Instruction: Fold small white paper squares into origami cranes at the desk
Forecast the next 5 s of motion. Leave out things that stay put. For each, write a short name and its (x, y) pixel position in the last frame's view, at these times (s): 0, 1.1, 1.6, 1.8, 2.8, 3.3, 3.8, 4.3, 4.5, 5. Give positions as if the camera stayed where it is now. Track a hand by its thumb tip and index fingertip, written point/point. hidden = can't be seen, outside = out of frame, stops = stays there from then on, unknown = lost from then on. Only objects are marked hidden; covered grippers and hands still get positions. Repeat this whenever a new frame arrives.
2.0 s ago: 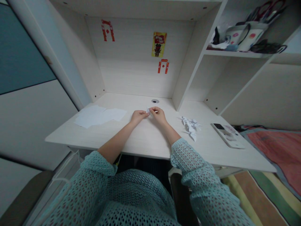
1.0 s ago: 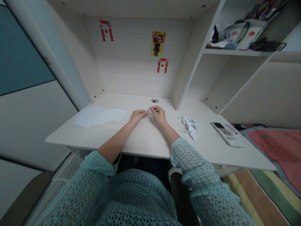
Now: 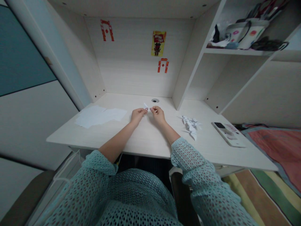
right hand: (151, 109)/(151, 110) (152, 108)/(152, 110) (152, 109)/(151, 110) (152, 108)/(152, 110) (153, 107)/(152, 107) (153, 107)/(151, 106) (153, 108)/(152, 104) (153, 109)/(151, 108) stops

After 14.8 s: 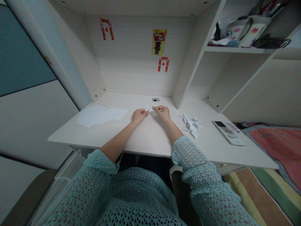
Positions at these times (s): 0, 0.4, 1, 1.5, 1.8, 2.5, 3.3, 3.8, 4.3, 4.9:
left hand: (149, 111)/(148, 114) (150, 112)/(149, 115) (149, 114)/(150, 115) (145, 107)/(146, 106) stops
right hand: (153, 108)/(153, 110) (154, 108)/(154, 111) (149, 111)/(149, 112) (150, 110)/(150, 111) (148, 112)/(148, 113) (147, 113)/(151, 116) (149, 111)/(150, 113) stops

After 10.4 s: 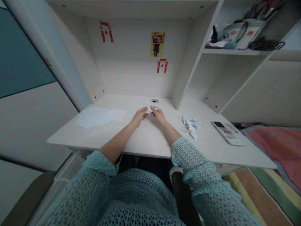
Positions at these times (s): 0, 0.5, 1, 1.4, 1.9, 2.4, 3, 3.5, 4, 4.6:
left hand: (148, 108)/(149, 112) (147, 107)/(149, 111) (147, 107)/(148, 111) (145, 107)/(146, 111) (151, 114)/(150, 106) (150, 112)/(148, 110) (150, 112)/(148, 110) (149, 111)/(147, 110) (145, 111)/(145, 104) (145, 111)/(146, 109)
right hand: (152, 106)/(151, 112) (152, 105)/(152, 112) (153, 105)/(152, 111) (152, 111)/(150, 103) (155, 109)/(151, 104) (153, 111)/(149, 106) (155, 112)/(151, 113) (153, 112)/(150, 114) unknown

